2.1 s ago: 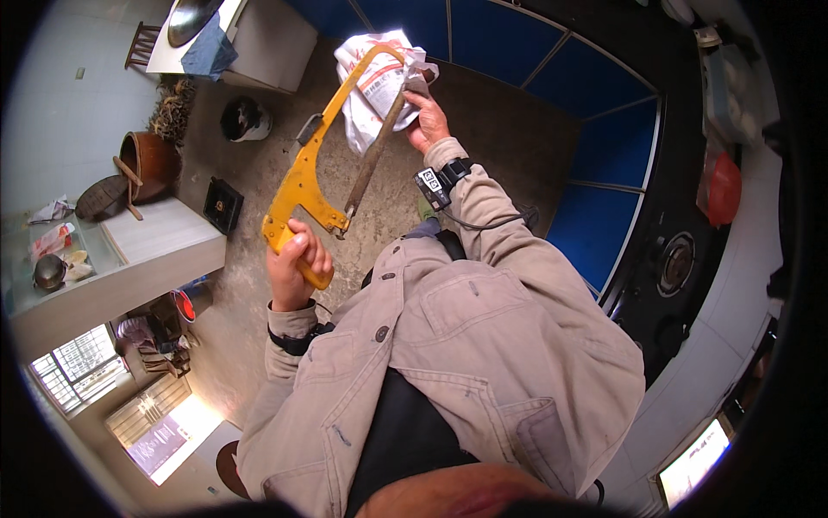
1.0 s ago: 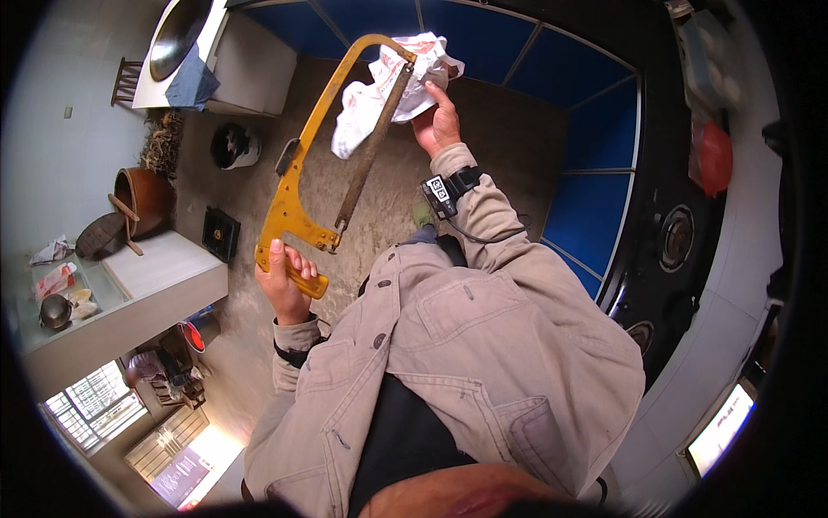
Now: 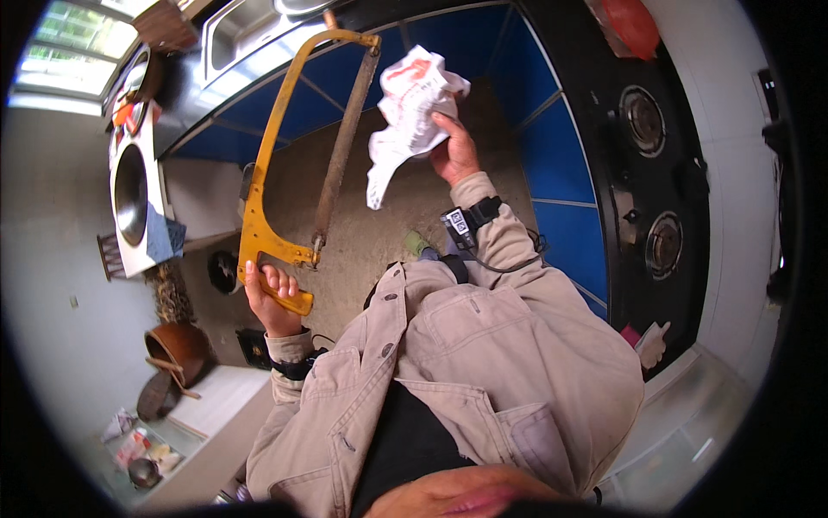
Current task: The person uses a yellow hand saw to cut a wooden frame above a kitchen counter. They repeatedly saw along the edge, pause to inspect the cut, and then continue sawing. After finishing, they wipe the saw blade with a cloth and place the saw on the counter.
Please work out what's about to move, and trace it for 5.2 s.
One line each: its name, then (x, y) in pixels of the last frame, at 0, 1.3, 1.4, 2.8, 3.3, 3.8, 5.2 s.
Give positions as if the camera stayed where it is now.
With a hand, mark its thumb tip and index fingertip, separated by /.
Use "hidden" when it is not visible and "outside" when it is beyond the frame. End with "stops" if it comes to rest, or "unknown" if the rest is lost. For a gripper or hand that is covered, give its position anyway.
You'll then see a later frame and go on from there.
yellow hacksaw: (264, 158) outside outside outside outside (421, 7) outside
white sheet with red print: (411, 110) (579, 89) (580, 86) (572, 64) (550, 55) (541, 51) (505, 17)
left hand: (242, 266)/(262, 268) (399, 6)/(400, 19) (398, 3)/(401, 14) outside/(385, 8) (351, 50)/(365, 72) (344, 90)/(359, 109) (415, 11)/(421, 18)
right hand: (435, 117)/(431, 99) (602, 120)/(600, 105) (603, 118)/(602, 102) (606, 103)/(600, 87) (597, 89)/(587, 72) (576, 80)/(570, 65) (522, 137)/(517, 132)

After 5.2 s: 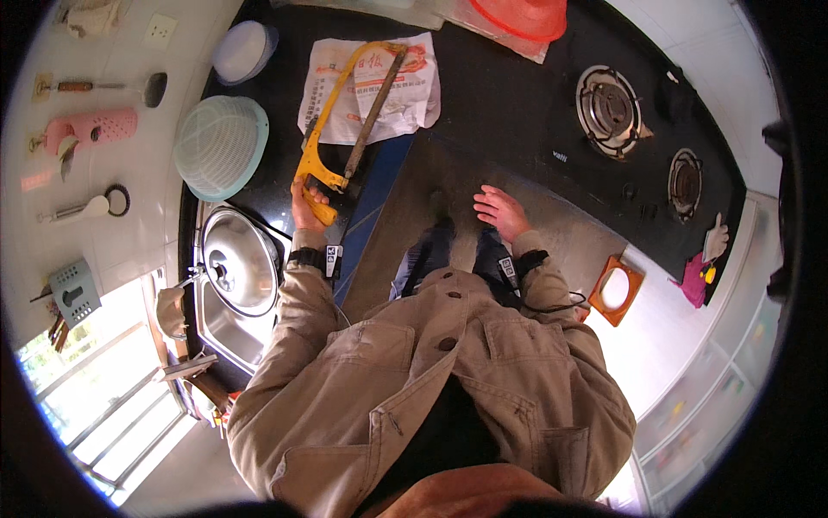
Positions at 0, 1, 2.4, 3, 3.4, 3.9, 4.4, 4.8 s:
yellow hacksaw: (318, 127) (444, 262) hidden hidden hidden hidden hidden hidden
left hand: (296, 178)/(308, 176) (532, 257)/(535, 238) (522, 457)/(519, 451) (587, 499)/(588, 494) (588, 479)/(584, 479) (620, 486)/(621, 483) (616, 499)/(615, 499) (629, 496)/(629, 495)
right hand: (490, 193)/(482, 187) (584, 419)/(588, 408) outside/(502, 514) outside outside outside outside outside

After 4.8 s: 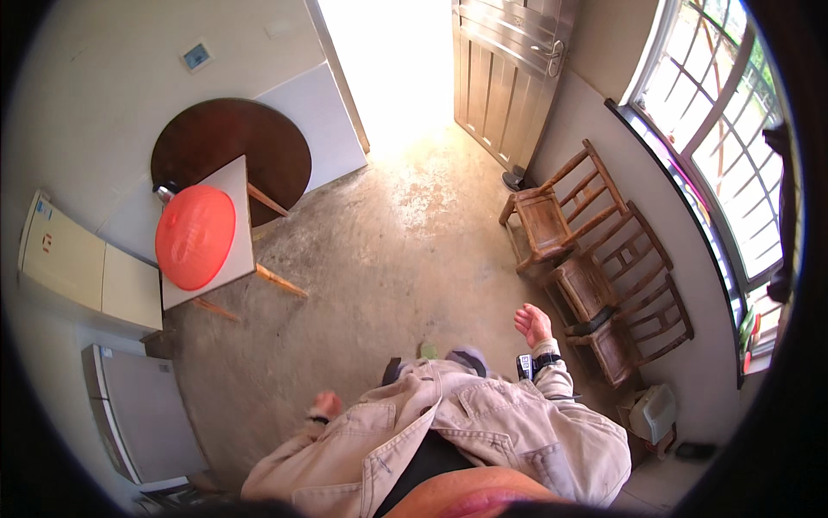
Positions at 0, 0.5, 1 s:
left hand: (340, 394)/(341, 395) (339, 238)/(342, 241) (350, 160)/(353, 166)
right hand: (528, 306)/(524, 304) (492, 162)/(490, 165) (458, 71)/(457, 76)

